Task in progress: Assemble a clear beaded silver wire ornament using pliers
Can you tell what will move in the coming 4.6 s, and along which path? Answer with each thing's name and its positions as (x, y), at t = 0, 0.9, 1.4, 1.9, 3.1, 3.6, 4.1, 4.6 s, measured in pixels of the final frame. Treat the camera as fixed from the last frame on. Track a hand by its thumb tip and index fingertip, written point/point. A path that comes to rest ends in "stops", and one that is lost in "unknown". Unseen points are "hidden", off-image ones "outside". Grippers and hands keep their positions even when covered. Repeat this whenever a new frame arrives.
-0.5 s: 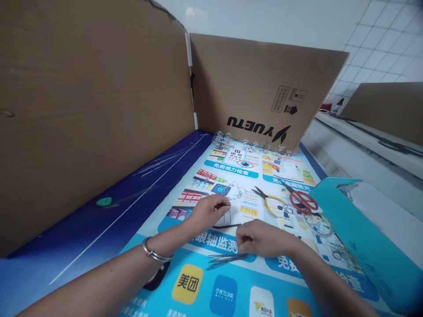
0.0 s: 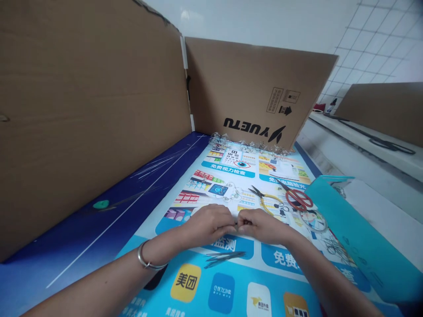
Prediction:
bent silver wire ornament: (235, 225) (232, 217) (233, 214) (231, 212) (231, 210) (223, 213) stops
left hand: (233, 226)/(235, 229) (227, 225)/(229, 224) (230, 221)/(230, 222) (223, 210)/(229, 215) (232, 210)/(228, 212) (222, 208)/(222, 209) stops
right hand: (243, 229)/(243, 231) (241, 220)/(237, 224) (240, 218)/(235, 220) (237, 214)/(234, 214) (234, 208)/(234, 209) (234, 226)/(235, 227) (236, 253)/(238, 254) (240, 248)/(240, 251)

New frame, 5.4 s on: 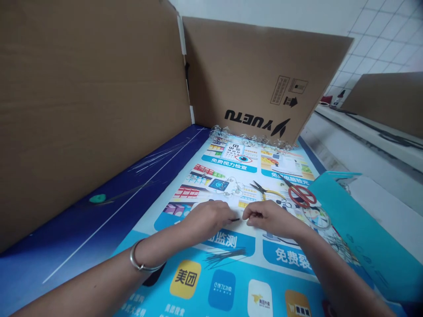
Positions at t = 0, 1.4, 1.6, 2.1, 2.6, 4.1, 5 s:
bent silver wire ornament: (237, 214) (233, 214) (233, 214) (231, 212) (231, 212) (222, 212) (229, 216)
left hand: (230, 220)/(238, 223) (226, 224)/(227, 223) (225, 221)/(226, 221) (226, 212)/(229, 214) (231, 211)/(229, 213) (217, 207)/(220, 210) (228, 213)/(230, 216)
right hand: (251, 221)/(247, 223) (239, 218)/(237, 226) (239, 218)/(234, 223) (234, 213)/(233, 214) (234, 210)/(234, 212) (236, 264)/(234, 250) (241, 244)/(241, 249)

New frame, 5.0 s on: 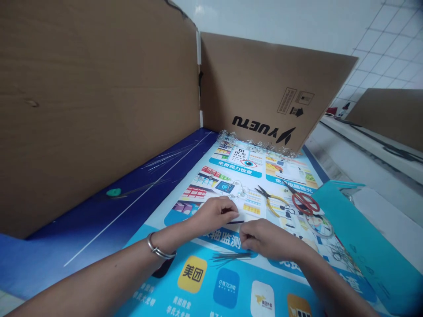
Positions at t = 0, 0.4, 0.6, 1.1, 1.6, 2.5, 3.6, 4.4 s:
bent silver wire ornament: (237, 217) (244, 226) (244, 224) (243, 220) (241, 219) (242, 216) (243, 216) (230, 213)
left hand: (236, 213)/(237, 217) (240, 228)/(243, 233) (238, 227)/(240, 229) (240, 229)/(240, 229) (231, 224)/(234, 227) (240, 213)/(239, 214) (243, 214)/(240, 216) (229, 209)/(234, 209)
right hand: (247, 243)/(248, 248) (253, 226)/(251, 231) (251, 228)/(250, 234) (250, 225)/(249, 230) (248, 224)/(246, 229) (242, 214)/(244, 216) (243, 215)/(245, 217) (239, 254)/(240, 255)

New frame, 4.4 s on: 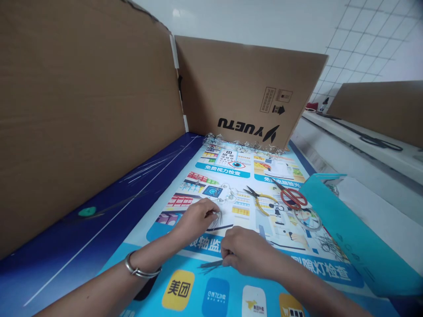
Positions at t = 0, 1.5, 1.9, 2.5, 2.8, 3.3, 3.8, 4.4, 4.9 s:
bent silver wire ornament: (216, 218) (229, 235) (230, 237) (226, 254) (228, 247) (228, 231) (226, 228) (226, 227) (225, 223)
left hand: (215, 214)/(220, 213) (226, 238)/(231, 243) (227, 239)/(228, 244) (222, 261)/(222, 268) (224, 255)/(228, 261) (219, 236)/(221, 240) (219, 235)/(218, 238) (218, 231)/(220, 237) (216, 228)/(217, 232)
right hand: (226, 261)/(227, 262) (238, 240)/(244, 244) (242, 239)/(246, 243) (238, 261)/(239, 265) (237, 246)/(238, 251) (236, 235)/(238, 242) (234, 233)/(233, 239) (234, 232)/(230, 237) (234, 229)/(228, 233)

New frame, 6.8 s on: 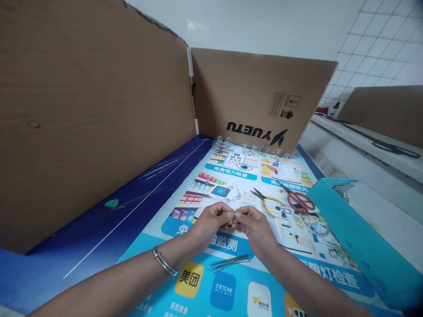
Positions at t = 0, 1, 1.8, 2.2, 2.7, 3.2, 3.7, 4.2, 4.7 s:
bent silver wire ornament: (235, 216) (222, 213) (221, 216) (222, 216) (223, 216) (222, 216) (221, 215) (223, 216) (226, 215)
left hand: (235, 214)/(233, 218) (220, 206)/(220, 207) (211, 207)/(212, 211) (219, 221)/(218, 212) (216, 214)/(217, 217) (213, 213)/(213, 216) (211, 208)/(210, 212) (215, 207)/(213, 211) (221, 210)/(222, 212)
right hand: (239, 212)/(239, 215) (241, 261)/(240, 254) (241, 259)/(242, 256) (239, 259)/(242, 254) (237, 260)/(242, 254) (238, 228)/(232, 228) (241, 224)/(231, 218) (239, 263)/(238, 250) (240, 259)/(243, 261)

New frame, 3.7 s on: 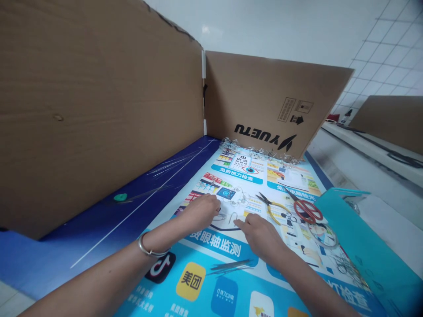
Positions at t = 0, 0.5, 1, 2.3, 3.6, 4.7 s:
bent silver wire ornament: (226, 218) (229, 220) (231, 218) (238, 228) (239, 223) (239, 223)
left hand: (216, 210)/(215, 214) (221, 210)/(219, 214) (227, 213)/(228, 216) (234, 235)/(231, 236) (239, 221)/(238, 223) (241, 219)/(239, 222)
right hand: (246, 229)/(236, 222) (243, 270)/(243, 256) (244, 266)/(248, 268) (243, 231)/(244, 240) (242, 220)/(242, 224) (242, 221)/(243, 225)

